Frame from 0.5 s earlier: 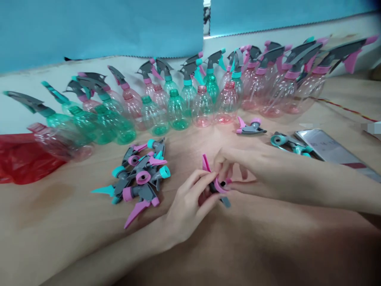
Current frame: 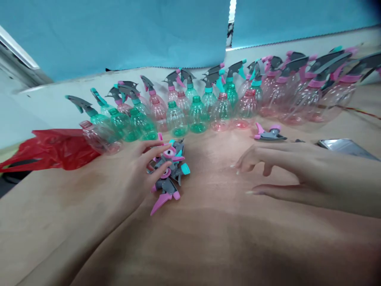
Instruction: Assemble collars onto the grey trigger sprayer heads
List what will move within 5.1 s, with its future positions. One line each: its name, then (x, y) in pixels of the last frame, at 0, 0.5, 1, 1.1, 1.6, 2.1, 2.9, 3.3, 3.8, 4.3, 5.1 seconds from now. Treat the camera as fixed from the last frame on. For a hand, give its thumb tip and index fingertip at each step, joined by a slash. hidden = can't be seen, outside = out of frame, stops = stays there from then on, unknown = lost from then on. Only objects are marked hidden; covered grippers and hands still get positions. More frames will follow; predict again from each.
grey sprayer head with teal collar: (328, 153) (328, 153) (317, 169) (313, 168) (305, 172) (305, 172) (315, 175) (279, 171) (231, 171) (222, 173) (224, 179)
grey sprayer head with pink collar: (270, 134) (270, 134) (270, 134) (270, 134) (264, 128) (267, 135) (260, 143) (253, 150) stops
grey sprayer head with teal collar: (307, 147) (307, 147) (306, 145) (300, 144) (281, 159) stops
left hand: (170, 159)/(172, 149) (223, 197)/(230, 197) (269, 200)/(274, 200) (271, 199)/(275, 198) (260, 190)/(264, 187) (258, 187)/(263, 187) (271, 152)/(267, 140) (258, 171)/(255, 144) (234, 190)/(233, 167) (222, 182)/(228, 172) (222, 188)/(233, 175)
right hand: (255, 191)/(242, 174) (332, 191)/(317, 170) (293, 178)/(294, 137) (285, 174)/(283, 140) (263, 136)/(255, 128) (279, 152)/(264, 141) (317, 183)/(308, 167) (292, 186)/(287, 170) (235, 181)/(236, 170) (228, 184)/(226, 172) (229, 190)/(226, 175)

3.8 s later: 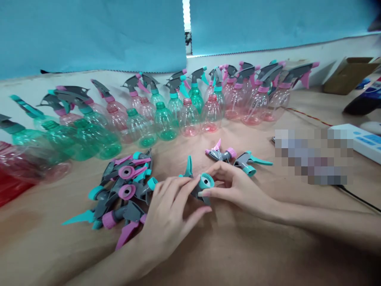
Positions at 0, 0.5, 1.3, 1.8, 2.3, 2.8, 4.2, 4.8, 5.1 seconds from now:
grey sprayer head with teal collar: (200, 184) (192, 188) (197, 193) (198, 195) (197, 196) (200, 198) (205, 206) (201, 204) (201, 205)
left hand: (205, 204)/(201, 180) (194, 197)/(198, 185) (195, 203)/(205, 187) (192, 204)/(203, 190) (198, 206)/(203, 192) (199, 207)/(205, 190) (201, 214)/(214, 199) (198, 212)/(209, 202) (200, 212)/(210, 199)
right hand: (202, 197)/(204, 183) (197, 202)/(194, 187) (200, 205)/(196, 188) (205, 210)/(197, 192) (206, 205)/(198, 192) (206, 206)/(199, 190) (221, 206)/(208, 206) (216, 207)/(199, 204) (212, 206)/(197, 202)

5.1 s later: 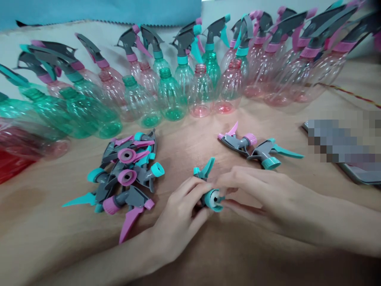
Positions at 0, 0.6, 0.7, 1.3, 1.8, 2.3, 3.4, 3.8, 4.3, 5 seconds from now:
grey sprayer head with teal collar: (208, 195) (209, 195) (208, 194) (206, 194) (135, 161) (152, 151) stops
grey sprayer head with pink collar: (238, 141) (238, 141) (238, 141) (238, 141) (238, 141) (238, 141) (246, 154) (223, 190) (216, 194) (216, 205)
grey sprayer head with teal collar: (267, 153) (267, 153) (267, 153) (267, 153) (267, 153) (272, 159) (292, 151) (289, 153) stops
left hand: (208, 205)/(221, 192) (207, 205)/(223, 196) (206, 204)/(222, 193) (208, 208)/(220, 182) (119, 186)/(128, 161) unknown
right hand: (227, 205)/(209, 199) (226, 201)/(215, 201) (228, 202)/(210, 199) (224, 206)/(214, 206) (233, 208)/(223, 200) (255, 166)/(251, 159) (281, 150)/(277, 148) unknown

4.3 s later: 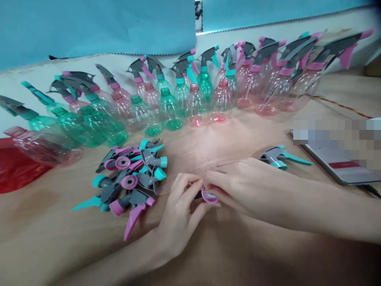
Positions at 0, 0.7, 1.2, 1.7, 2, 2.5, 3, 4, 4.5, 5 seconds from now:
grey sprayer head with pink collar: (206, 193) (202, 199) (206, 207) (205, 203) (198, 193) (197, 195) (200, 197) (205, 199) (199, 193) (202, 196)
left hand: (211, 198)/(212, 191) (213, 205)/(209, 192) (215, 211)/(210, 200) (207, 199)/(208, 200) (212, 197)/(206, 186) (213, 200)/(206, 186) (214, 202)/(209, 189) (213, 202)/(210, 198) (216, 202)/(211, 188) (216, 205)/(210, 187)
right hand: (214, 189)/(214, 194) (215, 202)/(232, 199) (217, 211)/(222, 195) (218, 212)/(220, 202) (213, 193)/(221, 200) (213, 197)/(208, 206) (210, 196)/(214, 204) (220, 200)/(216, 209) (216, 193)/(215, 200) unknown

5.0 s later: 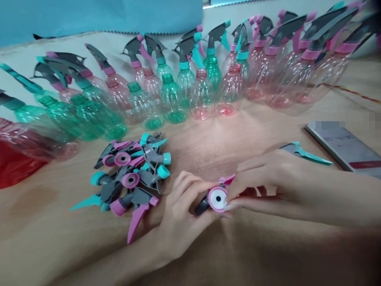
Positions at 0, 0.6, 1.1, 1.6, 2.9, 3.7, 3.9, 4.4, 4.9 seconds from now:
grey sprayer head with pink collar: (213, 199) (217, 205) (218, 206) (223, 209) (127, 186) (108, 194) stops
grey sprayer head with teal collar: (293, 151) (293, 151) (293, 151) (293, 151) (293, 151) (293, 151) (283, 160) (228, 185) (213, 192)
left hand: (227, 208)/(221, 188) (233, 217)/(225, 197) (230, 217)/(223, 198) (229, 217)/(226, 201) (135, 192)/(121, 167) (175, 213)/(182, 201) (220, 216)/(229, 205) (228, 209)/(241, 188) (214, 199)/(218, 186)

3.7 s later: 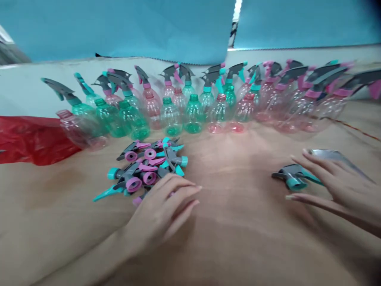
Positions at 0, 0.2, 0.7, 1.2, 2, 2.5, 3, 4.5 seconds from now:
grey sprayer head with teal collar: (293, 176) (290, 175) (240, 188) (230, 185) (210, 174) (212, 176) (216, 184) (207, 167)
small white washer: hidden hidden hidden (228, 191) (211, 181) (214, 183) (221, 194) (237, 185)
left hand: (193, 201)/(201, 192) (231, 210)/(239, 202) (236, 211)/(249, 193) (227, 195)/(232, 183) (214, 183)/(214, 175) (216, 185)/(217, 176) (225, 195)/(223, 190) (210, 181)/(207, 168)

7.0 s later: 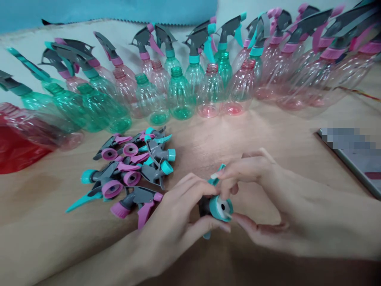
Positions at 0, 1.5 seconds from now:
left hand: (228, 223)/(225, 214) (224, 219)/(230, 204)
right hand: (246, 213)/(226, 197) (236, 210)/(228, 202)

